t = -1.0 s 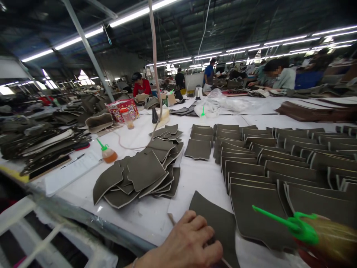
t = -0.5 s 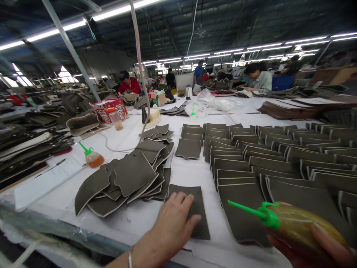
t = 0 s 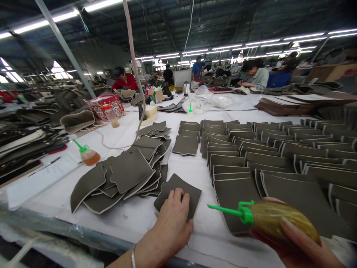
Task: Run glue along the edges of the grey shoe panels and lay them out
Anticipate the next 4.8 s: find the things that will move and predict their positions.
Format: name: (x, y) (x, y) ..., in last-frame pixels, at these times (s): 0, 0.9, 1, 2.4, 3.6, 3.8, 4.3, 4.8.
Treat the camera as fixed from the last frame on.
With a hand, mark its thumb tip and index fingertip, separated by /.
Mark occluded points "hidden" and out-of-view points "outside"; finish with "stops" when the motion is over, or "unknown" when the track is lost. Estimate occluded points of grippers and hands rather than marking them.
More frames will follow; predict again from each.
amber glue bottle with green nozzle: (276, 223) hidden hidden (240, 201) (235, 225) (232, 232) (236, 225) (236, 229)
left hand: (189, 222)/(190, 203) (186, 201)/(192, 201) (186, 201)/(193, 199) (189, 205)/(198, 194) (187, 204)/(194, 196) stops

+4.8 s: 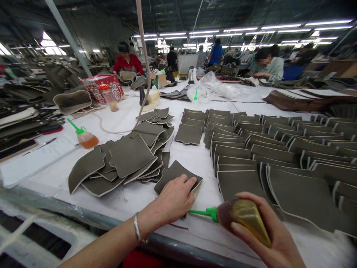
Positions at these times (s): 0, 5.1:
grey shoe panel with tab: (178, 184) (190, 136)
left hand: (189, 192)/(197, 182) (164, 122)/(166, 125)

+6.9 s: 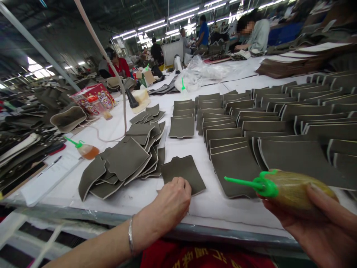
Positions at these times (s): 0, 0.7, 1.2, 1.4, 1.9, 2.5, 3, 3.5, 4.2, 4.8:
amber glue bottle with green nozzle: (296, 194) (269, 177) (251, 167) (235, 165) (226, 165) (228, 163) (227, 172) (229, 176) (228, 182) (229, 175)
grey shoe panel with tab: (182, 177) (175, 175) stops
left hand: (181, 198)/(185, 195) (182, 175)/(189, 164) (184, 173)/(195, 162) (185, 173)/(195, 162) stops

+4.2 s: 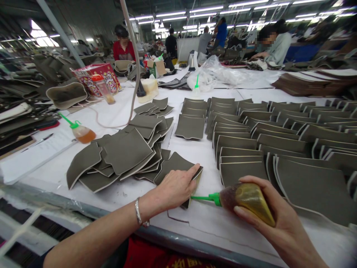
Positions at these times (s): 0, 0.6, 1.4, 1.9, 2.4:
amber glue bottle with green nozzle: (245, 201) (246, 193) (254, 180) (249, 189) (249, 197)
right hand: (236, 202)/(241, 184) (238, 195)/(244, 179) (245, 180)/(254, 167) (241, 187)/(248, 172) (243, 192)/(247, 178)

